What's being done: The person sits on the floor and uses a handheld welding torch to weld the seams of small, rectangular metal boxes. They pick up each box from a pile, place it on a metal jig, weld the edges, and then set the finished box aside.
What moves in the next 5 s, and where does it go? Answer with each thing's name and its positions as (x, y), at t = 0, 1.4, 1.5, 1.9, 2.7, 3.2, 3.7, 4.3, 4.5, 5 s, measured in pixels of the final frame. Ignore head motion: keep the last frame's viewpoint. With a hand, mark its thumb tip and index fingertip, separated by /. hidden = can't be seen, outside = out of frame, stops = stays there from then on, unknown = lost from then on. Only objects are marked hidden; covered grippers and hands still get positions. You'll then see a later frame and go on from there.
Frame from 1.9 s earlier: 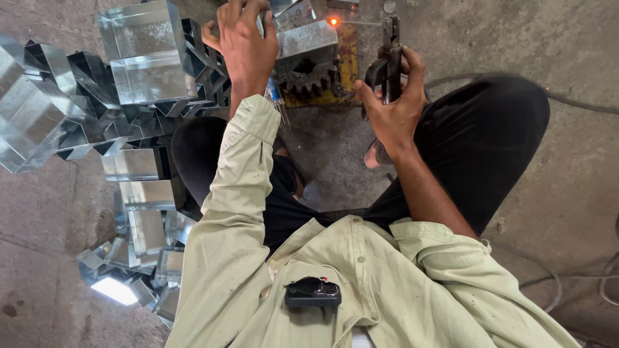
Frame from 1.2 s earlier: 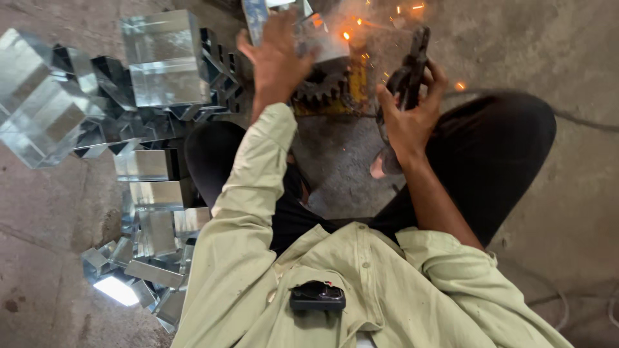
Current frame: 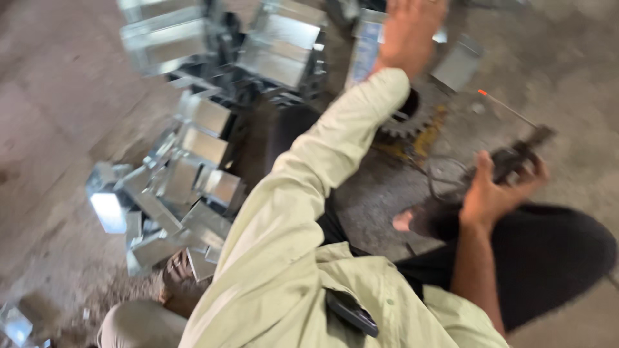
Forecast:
black welding electrode holder with rod: (511, 159) (470, 165) (477, 165) (487, 165) (486, 190) (508, 172) (504, 173) (495, 172) (499, 173) (499, 176)
small galvanized metal box: hidden (222, 214) (235, 220) (245, 231) (317, 63) (421, 99) (423, 94) (425, 92) (427, 93) (432, 96)
left hand: (422, 25)/outside (216, 223)/(201, 231) (224, 229)/(209, 237) (244, 224)/(230, 232) (276, 68)/(278, 53) (421, 90)/(439, 77) (408, 123)/(425, 94) (409, 101)/(412, 82) (413, 95)/(416, 77) (409, 74)/(407, 62)
right hand: (481, 159)/(530, 159) (450, 163)/(487, 155) (455, 159)/(494, 151) (469, 161)/(505, 159) (509, 175)/(500, 176) (484, 169)/(519, 166) (467, 172)/(525, 167) (461, 179)/(508, 167) (461, 177)/(507, 167) (463, 182)/(513, 170)

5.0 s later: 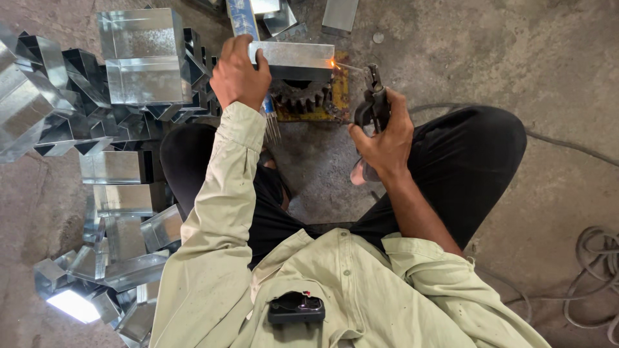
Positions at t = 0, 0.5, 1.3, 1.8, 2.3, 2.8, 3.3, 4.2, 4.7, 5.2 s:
black welding electrode holder with rod: (377, 102) (379, 101) (380, 105) (362, 110) (380, 106) (377, 105) (377, 106) (396, 99) (400, 98) (382, 98)
small galvanized metal box: (292, 60) (292, 61) (291, 63) (291, 62) (296, 64) (296, 63) (297, 63) (292, 63) (271, 39) (295, 59)
left hand: (259, 51)/(250, 41) (259, 51)/(251, 43) (272, 62)/(265, 54) (272, 60)/(265, 52) (269, 59)/(262, 51) (268, 59)/(261, 51) (268, 59)/(259, 50) (287, 60)/(295, 78) (293, 58)/(289, 49) (296, 49)/(299, 47)
right hand: (354, 123)/(384, 91) (359, 122)/(387, 96) (362, 116)/(386, 91) (349, 134)/(374, 97) (364, 124)/(391, 86) (363, 124)/(388, 87) (363, 122)/(385, 92) (371, 112)/(400, 82) (373, 112)/(405, 80) (358, 114)/(392, 81)

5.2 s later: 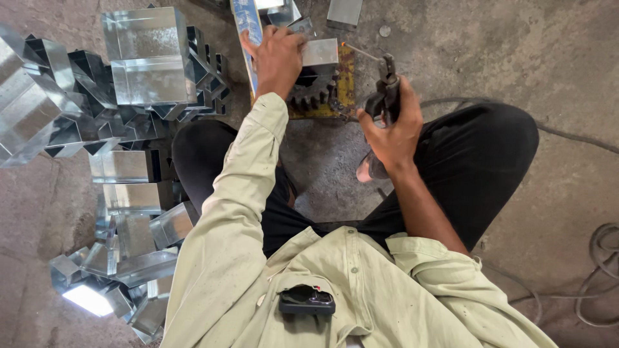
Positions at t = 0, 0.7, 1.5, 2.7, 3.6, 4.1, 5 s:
black welding electrode holder with rod: (388, 93) (376, 87) (385, 95) (398, 86) (383, 92) (378, 96) (399, 84)
left hand: (301, 45)/(304, 43) (274, 28)/(272, 27) (264, 20)/(249, 2) (290, 74)/(287, 49) (289, 64)/(296, 58) (292, 53)/(293, 43) (283, 40)/(290, 51)
right hand: (363, 110)/(398, 75) (349, 102)/(388, 70) (361, 96)/(397, 68) (391, 88)/(413, 73) (362, 116)/(400, 67) (363, 124)/(396, 71) (368, 109)/(415, 66)

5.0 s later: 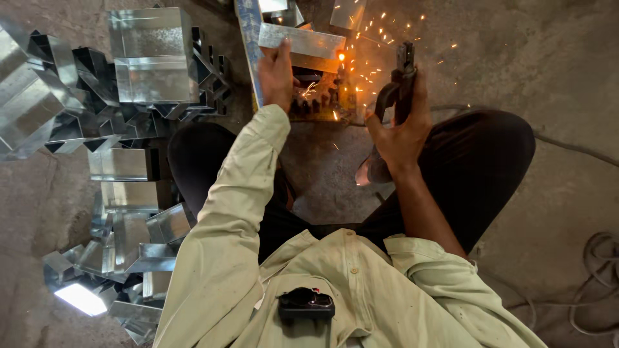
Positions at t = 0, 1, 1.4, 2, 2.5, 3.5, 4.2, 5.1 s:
black welding electrode holder with rod: (401, 85) (395, 91) (382, 91) (387, 87) (394, 84) (384, 88) (393, 86) (391, 97)
small galvanized metal box: (302, 47) (301, 74) (303, 72) (305, 71) (305, 71) (305, 71) (305, 70) (262, 19)
left hand: (286, 39)/(293, 51) (291, 55)/(295, 54) (296, 61)/(293, 54) (280, 45)/(284, 36) (282, 41)/(283, 39) (278, 39)/(278, 38) (310, 78)/(296, 43) (256, 32)/outside
right hand: (369, 110)/(418, 68) (364, 115)/(411, 70) (356, 115)/(396, 70) (362, 117)/(397, 75) (366, 111)/(408, 70) (357, 113)/(395, 69) (364, 107)/(400, 72) (365, 116)/(405, 75)

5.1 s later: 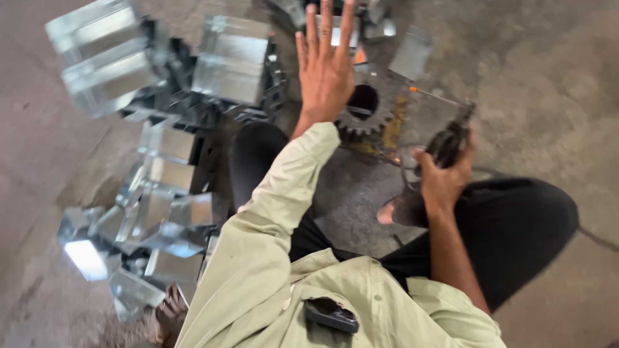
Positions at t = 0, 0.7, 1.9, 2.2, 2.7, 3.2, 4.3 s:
black welding electrode holder with rod: (449, 143) (419, 135) (407, 146) (403, 151) (412, 147) (413, 138) (422, 136)
small galvanized metal box: (343, 41) outside outside outside outside hidden hidden
small galvanized metal box: hidden hidden hidden (118, 183) (354, 101) (357, 95) (363, 96)
left hand: (347, 52)/(348, 5) (291, 116)/(277, 92) (200, 164)/(187, 171) (120, 173)/(115, 169) (344, 119)/(352, 81) (337, 102)/(354, 77) (343, 81)/(350, 62)
right hand: (418, 153)/(468, 127) (402, 149)/(438, 120) (379, 155)/(414, 133) (377, 159)/(412, 138) (388, 149)/(424, 138) (382, 147)/(436, 123) (392, 146)/(445, 123)

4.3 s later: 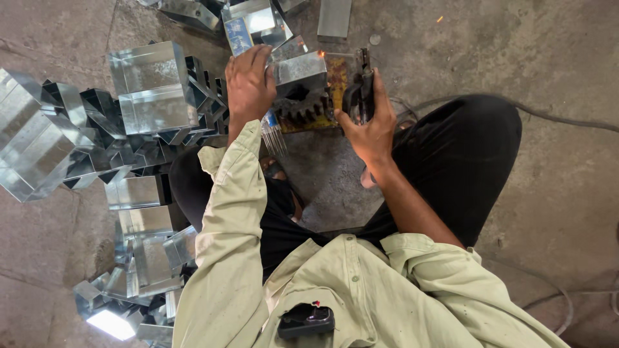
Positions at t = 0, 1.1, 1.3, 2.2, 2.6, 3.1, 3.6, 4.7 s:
black welding electrode holder with rod: (362, 89) (370, 87) (373, 86) (368, 94) (363, 107) (360, 108) (361, 110) (371, 105)
small galvanized metal box: (294, 72) (294, 72) (294, 72) (290, 62) (288, 62) (286, 67) hidden (301, 36)
left hand: (270, 67)/(267, 46) (250, 51)/(240, 30) (266, 55)/(246, 32) (289, 66)/(287, 68) (285, 66)/(291, 77) (240, 51)/(245, 66) (239, 54)/(245, 68) (306, 92)/(299, 82)
right hand: (339, 111)/(377, 67) (346, 111)/(382, 73) (345, 108)/(387, 68) (341, 116)/(381, 71) (343, 128)/(369, 92) (340, 128)/(362, 94) (338, 129)/(358, 98) (346, 126)/(372, 94)

